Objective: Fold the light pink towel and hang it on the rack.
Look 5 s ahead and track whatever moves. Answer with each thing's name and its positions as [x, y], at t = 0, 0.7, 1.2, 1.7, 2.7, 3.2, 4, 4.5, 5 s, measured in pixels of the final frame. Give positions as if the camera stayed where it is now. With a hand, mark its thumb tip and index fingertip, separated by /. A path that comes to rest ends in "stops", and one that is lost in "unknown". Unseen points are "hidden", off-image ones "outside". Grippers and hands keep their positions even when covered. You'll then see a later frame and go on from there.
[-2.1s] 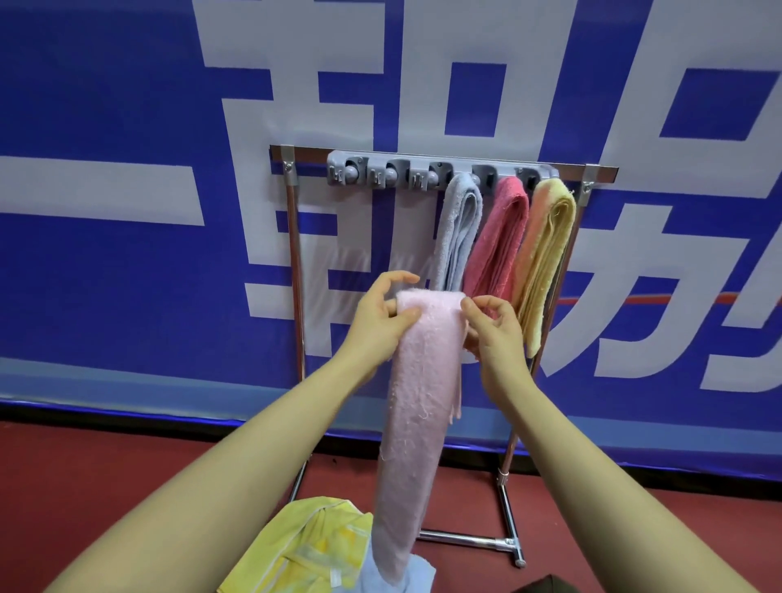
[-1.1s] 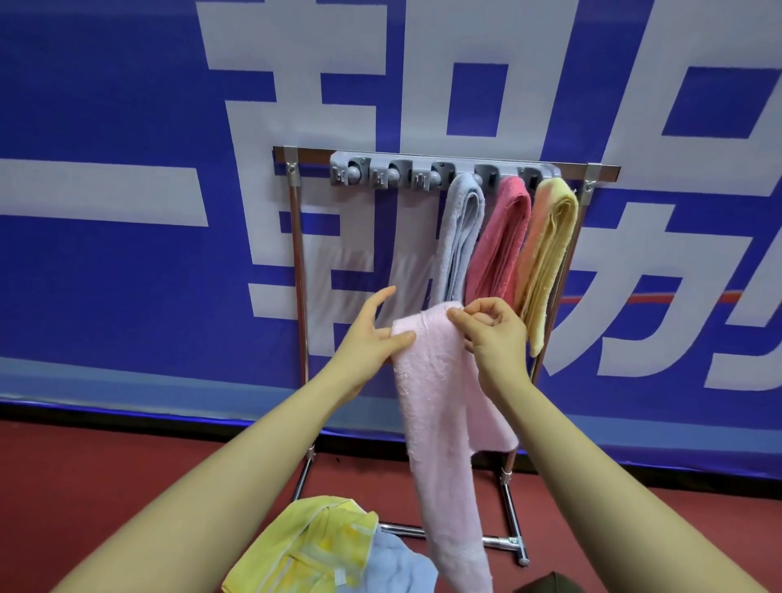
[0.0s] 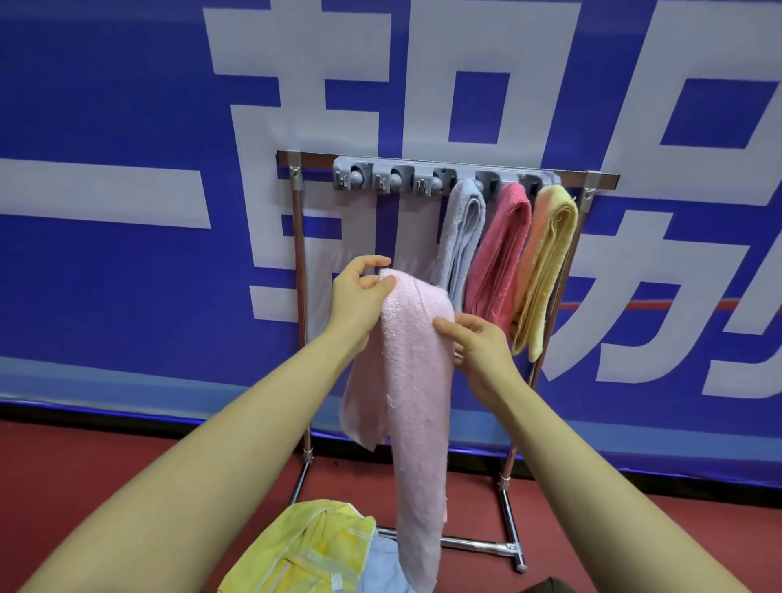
light pink towel: [413, 397] [435, 423] [425, 405] [415, 409] [411, 407] [441, 421] [427, 414] [424, 410] [417, 401]
left hand: [392, 280]/[391, 263] [417, 330]/[406, 293] [417, 307]/[416, 295] [426, 328]/[420, 272] [418, 303]/[416, 282] [426, 319]/[422, 281] [426, 308]/[422, 287] [423, 316]/[437, 288] [410, 306]/[415, 271]
right hand: [429, 322]/[434, 322] [449, 325]/[471, 310] [455, 313]/[462, 299] [448, 316]/[464, 284] [447, 320]/[446, 321] [461, 321]/[458, 314] [455, 321]/[454, 320] [453, 323]/[468, 307] [457, 308]/[463, 287]

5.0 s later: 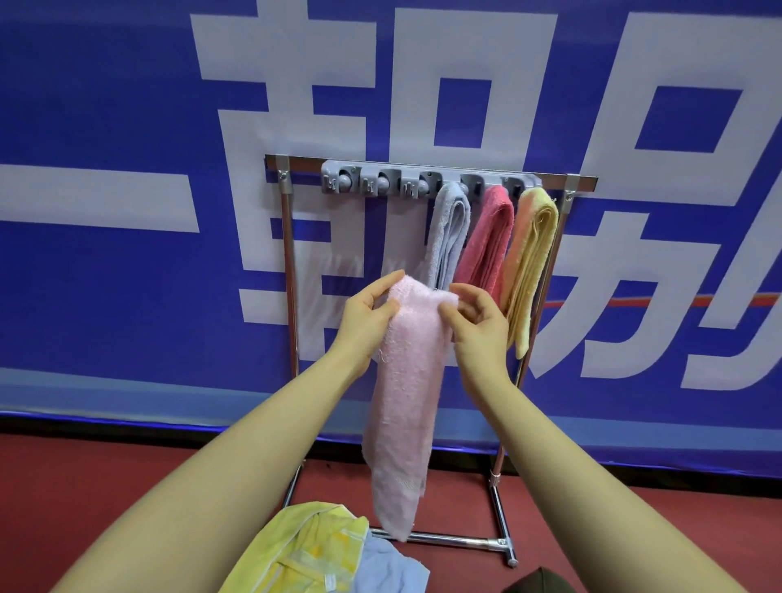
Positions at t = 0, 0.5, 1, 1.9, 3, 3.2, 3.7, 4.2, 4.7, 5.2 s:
light pink towel: [406, 397] [417, 396] [402, 393] [381, 352] [403, 300] [403, 303] [409, 305] [407, 296] [412, 299] [405, 301]
left hand: [398, 305]/[403, 272] [408, 297]/[407, 274] [402, 290]/[396, 263] [387, 242]/[377, 213] [402, 182]/[404, 169] [402, 185]/[401, 182] [395, 204]/[406, 197] [397, 233]/[401, 221] [394, 244]/[396, 244] [388, 244]/[387, 248]
right hand: [443, 306]/[449, 286] [450, 312]/[449, 291] [437, 308]/[440, 306] [404, 245]/[401, 254] [415, 190]/[420, 186] [415, 193]/[419, 194] [423, 206]/[411, 202] [415, 237]/[413, 234] [414, 248]/[414, 244] [415, 248]/[414, 251]

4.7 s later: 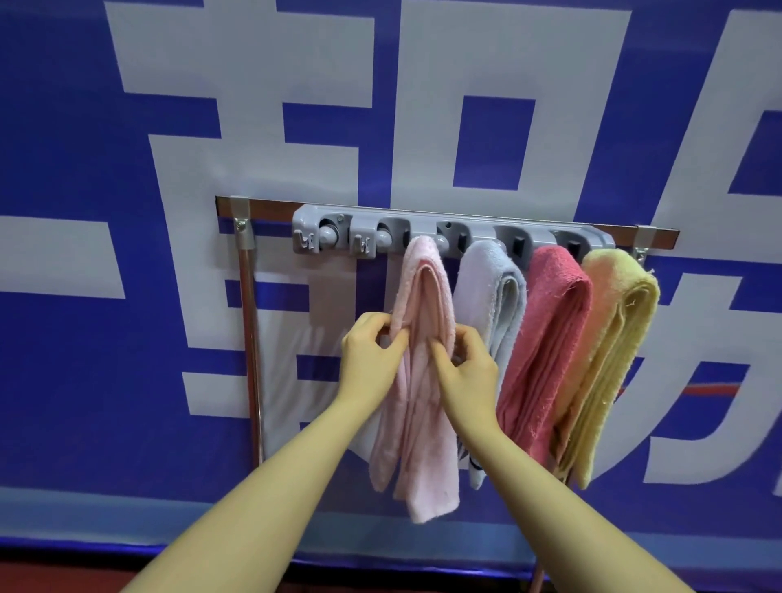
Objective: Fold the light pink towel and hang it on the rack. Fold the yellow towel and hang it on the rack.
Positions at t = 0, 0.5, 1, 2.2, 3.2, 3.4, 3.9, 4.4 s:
light pink towel: [418, 377] [405, 386] [413, 369] [412, 356] stops
left hand: [403, 331]/[405, 331] [395, 335]/[392, 339] [402, 360]/[407, 331] [422, 429]/[417, 375] outside/[337, 589] outside outside outside
right hand: [434, 339]/[434, 333] [436, 340]/[437, 350] [425, 369]/[415, 352] [469, 424]/[462, 389] outside/[389, 592] outside outside outside

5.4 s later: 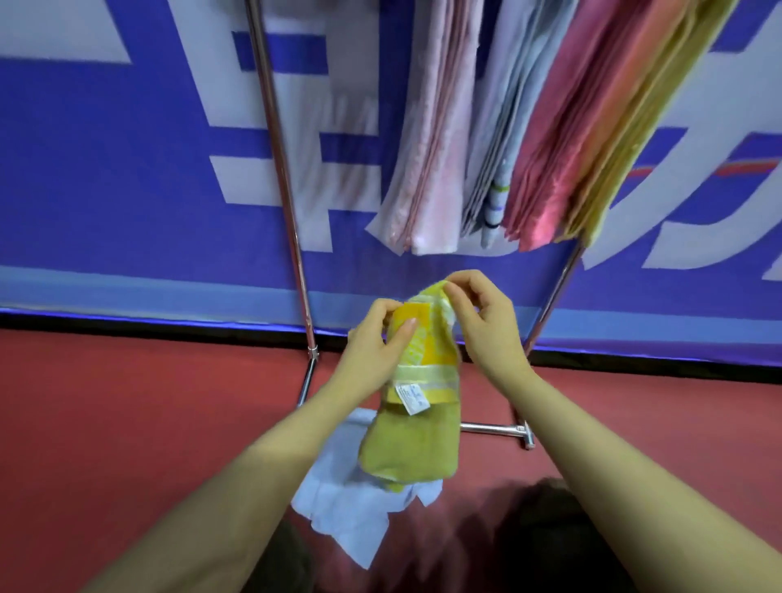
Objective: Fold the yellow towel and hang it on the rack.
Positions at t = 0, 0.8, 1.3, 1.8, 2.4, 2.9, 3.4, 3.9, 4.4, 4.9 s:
yellow towel with patterned border: [417, 391] [448, 374] [445, 320] [453, 351] [464, 336] [440, 336] [421, 331] [434, 314] [484, 344] [441, 340]
left hand: [420, 318]/[411, 316] [491, 130]/[483, 162] [466, 95]/[456, 130] [495, 217]/[476, 204] [435, 221]/[435, 239] [425, 155]/[426, 173] [460, 132]/[463, 121] [437, 89]/[446, 83] [465, 167]/[428, 190] [461, 150]/[447, 133]
right hand: [447, 287]/[442, 291] [460, 276]/[505, 202] [491, 155]/[482, 163] [511, 161]/[507, 171] [566, 147]/[562, 162] [571, 178]/[576, 163] [492, 192]/[487, 180] [490, 189]/[496, 186] [525, 169]/[523, 153] [525, 168]/[547, 130]

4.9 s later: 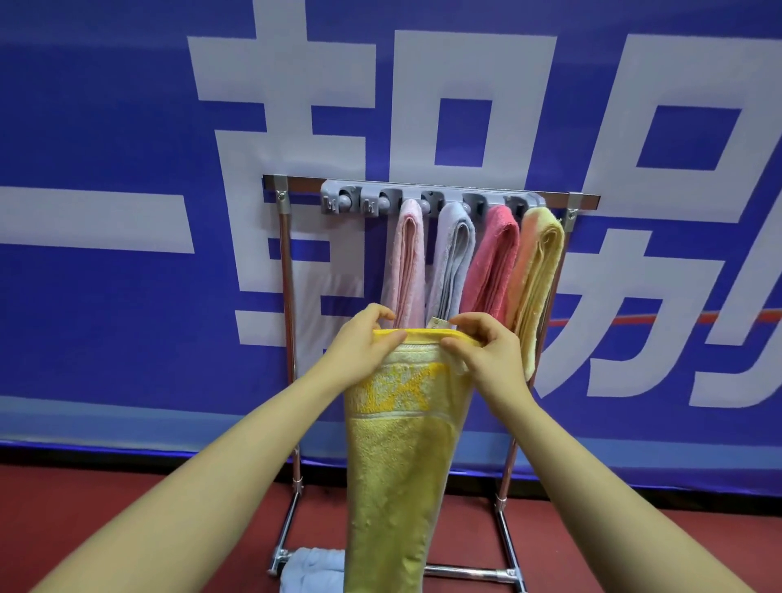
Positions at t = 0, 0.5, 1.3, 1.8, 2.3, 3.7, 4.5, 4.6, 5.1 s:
yellow towel with patterned border: [397, 452] [390, 445] [424, 449] [420, 452] [437, 456] [412, 453] [426, 453] [425, 452] [423, 442]
left hand: [405, 330]/[399, 318] [395, 314]/[394, 316] [378, 325]/[381, 324] [390, 340]/[405, 336] [399, 355]/[422, 345] [434, 335]/[434, 330] [441, 322]/[439, 325] [441, 318]/[438, 319] [405, 305]/[406, 298]
right hand: [442, 340]/[450, 322] [457, 338]/[460, 338] [473, 322]/[472, 322] [471, 317]/[472, 319] [468, 334]/[469, 332] [442, 337]/[441, 325] [441, 330]/[439, 319] [439, 333]/[436, 318] [453, 314]/[453, 297]

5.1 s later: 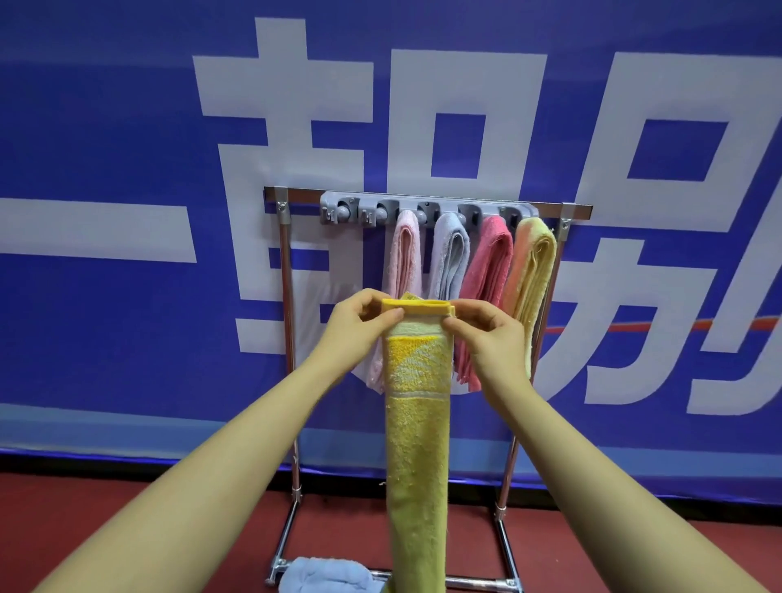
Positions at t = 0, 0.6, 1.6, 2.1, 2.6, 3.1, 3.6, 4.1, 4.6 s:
yellow towel with patterned border: [417, 446] [402, 433] [408, 421] [388, 417] [412, 435] [432, 438] [404, 427] [452, 446] [405, 431]
left hand: [400, 312]/[400, 306] [401, 291]/[397, 274] [415, 328]/[414, 311] [378, 279]/[384, 265] [389, 297]/[369, 268] [419, 335]/[416, 305] [392, 297]/[402, 280] [421, 349]/[414, 309] [405, 312]/[413, 292]
right hand: [446, 322]/[446, 305] [446, 302]/[449, 291] [476, 280]/[477, 273] [427, 320]/[420, 318] [428, 321]/[448, 316] [463, 307]/[477, 308] [436, 343]/[457, 336] [460, 321]/[480, 321] [445, 339]/[466, 325]

